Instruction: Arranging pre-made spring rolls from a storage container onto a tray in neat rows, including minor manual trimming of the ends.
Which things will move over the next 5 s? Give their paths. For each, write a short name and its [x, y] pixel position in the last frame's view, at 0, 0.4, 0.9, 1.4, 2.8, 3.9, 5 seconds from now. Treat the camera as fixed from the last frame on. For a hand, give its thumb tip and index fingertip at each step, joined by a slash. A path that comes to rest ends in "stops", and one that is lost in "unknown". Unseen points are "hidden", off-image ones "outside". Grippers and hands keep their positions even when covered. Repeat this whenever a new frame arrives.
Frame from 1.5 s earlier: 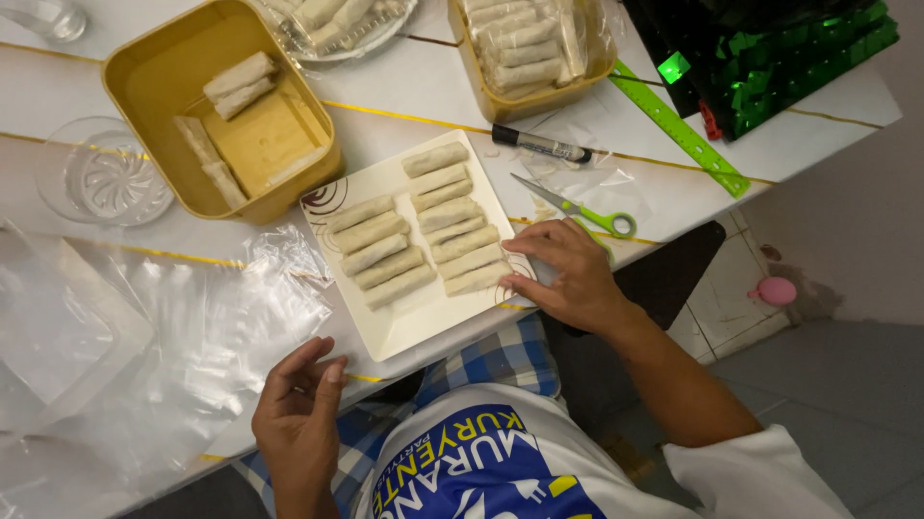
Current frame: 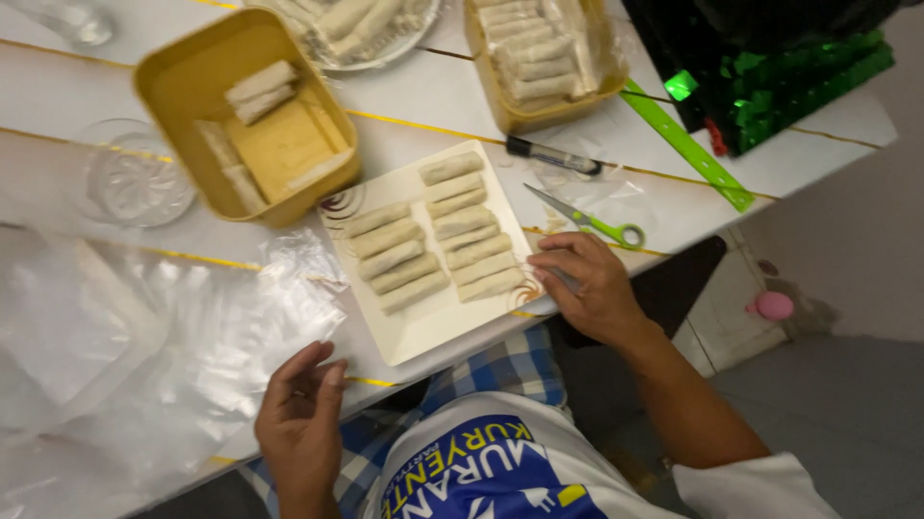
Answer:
pale spring roll: [260, 82] [260, 82] [260, 82] [249, 90] [265, 119] [300, 145] [487, 259]
pale spring roll: [266, 102] [266, 102] [266, 102] [266, 102] [286, 133] [292, 128] [292, 128]
left hand: [337, 371]/[316, 349] [303, 362]/[277, 352] [304, 357]/[280, 349] [299, 356]/[283, 349] [297, 352]/[290, 348] [303, 362]/[290, 357] [309, 358]/[296, 354]
right hand: [536, 270]/[531, 258] [503, 225]/[491, 217] [280, 121]/[249, 91] [265, 101]/[257, 98] [271, 115]/[271, 123] [297, 172]/[287, 147] [480, 274]/[489, 254]

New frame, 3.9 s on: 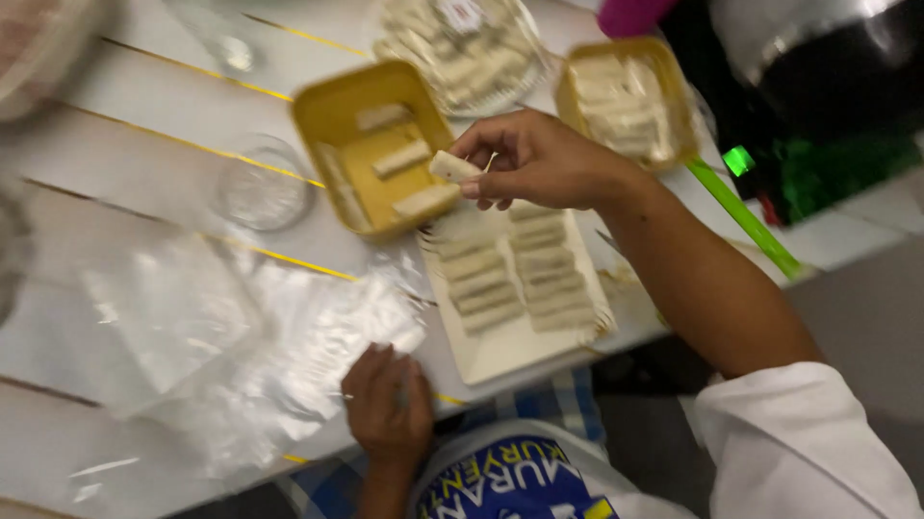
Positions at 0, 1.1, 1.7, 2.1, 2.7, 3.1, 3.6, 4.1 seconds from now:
pale spring roll: [459, 170] [582, 288] [586, 295] [565, 234] [553, 223] stops
right hand: [461, 192]/[449, 171] [575, 302]/[586, 284] [591, 302]/[591, 289] [577, 230]/[579, 222] [566, 235]/[571, 204] [569, 229]/[573, 206] [594, 225]/[596, 201] [570, 231]/[573, 210]

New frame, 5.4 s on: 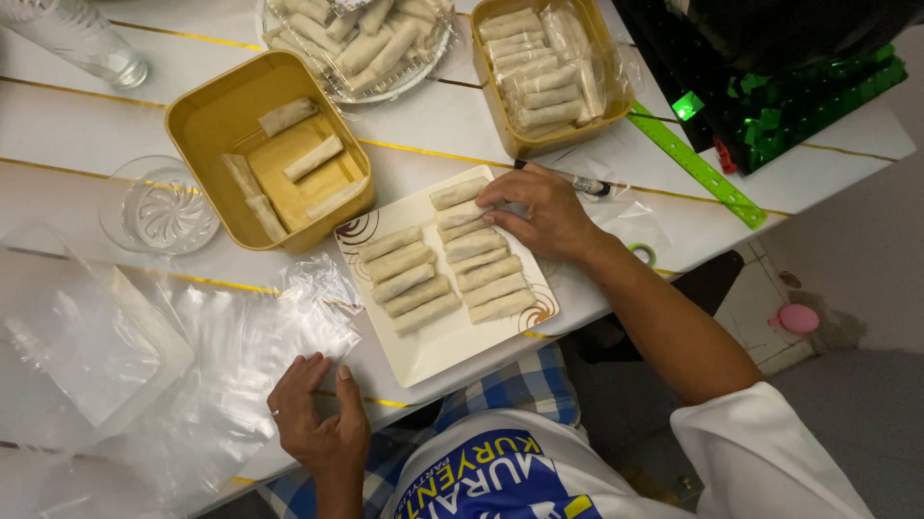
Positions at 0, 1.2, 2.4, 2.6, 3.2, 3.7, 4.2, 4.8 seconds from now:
pale spring roll with ragged end: [287, 115] [287, 115] [287, 115] [287, 115] [287, 115] [280, 118] [289, 135] [259, 138]
right hand: [481, 215]/[479, 204] [502, 212]/[499, 196] [371, 184]/[357, 157] [305, 178]/[290, 154] [272, 99]/[246, 85] [277, 121]/[283, 124] [291, 120]/[291, 128] [270, 138]/[262, 137]

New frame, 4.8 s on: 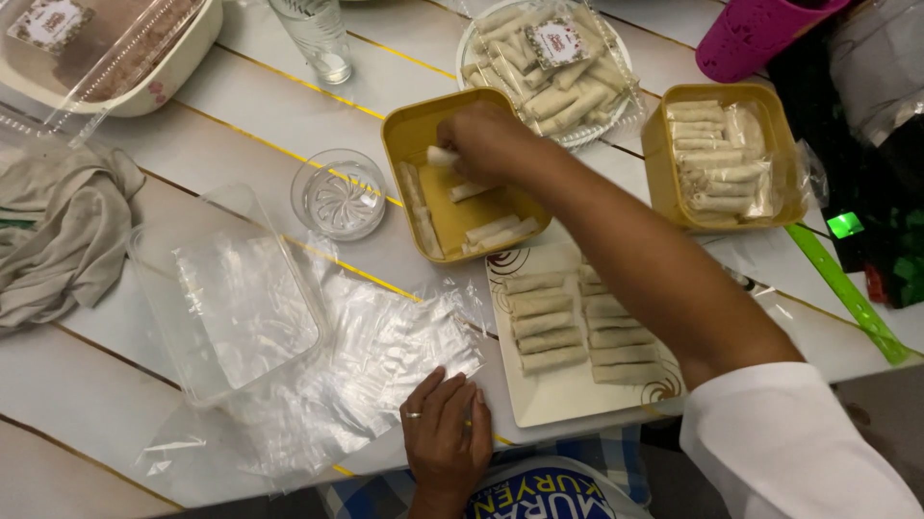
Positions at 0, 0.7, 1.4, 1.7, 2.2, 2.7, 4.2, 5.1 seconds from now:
pale spring roll with ragged end: [450, 159] [551, 256] [657, 268] [631, 267] stops
right hand: [464, 163]/[455, 159] [563, 251]/[526, 237] [658, 279]/[650, 252] [631, 278]/[621, 256] [665, 260]/[648, 242] [684, 253]/[659, 241] [654, 269]/[646, 257] [679, 265]/[662, 249]

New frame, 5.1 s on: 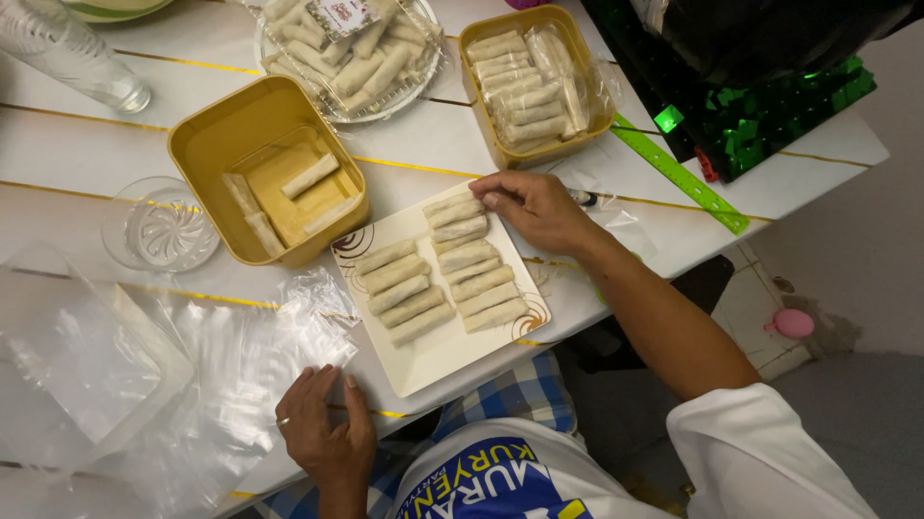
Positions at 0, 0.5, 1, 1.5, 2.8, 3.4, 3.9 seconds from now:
pale spring roll with ragged end: [456, 213] [456, 213] [453, 214] [453, 217] [386, 375] [386, 375] [374, 391]
left hand: [342, 379]/[334, 373] [342, 377]/[334, 372] [341, 383]/[333, 375] [340, 383]/[329, 376] [384, 381]/[383, 355] [365, 389]/[372, 363] [374, 404]/[356, 364]
right hand: [488, 198]/[473, 187] [478, 210]/[472, 194] [465, 222]/[463, 201] [462, 221]/[461, 203] [399, 392]/[381, 362] [395, 375]/[382, 348] [369, 387]/[347, 355]

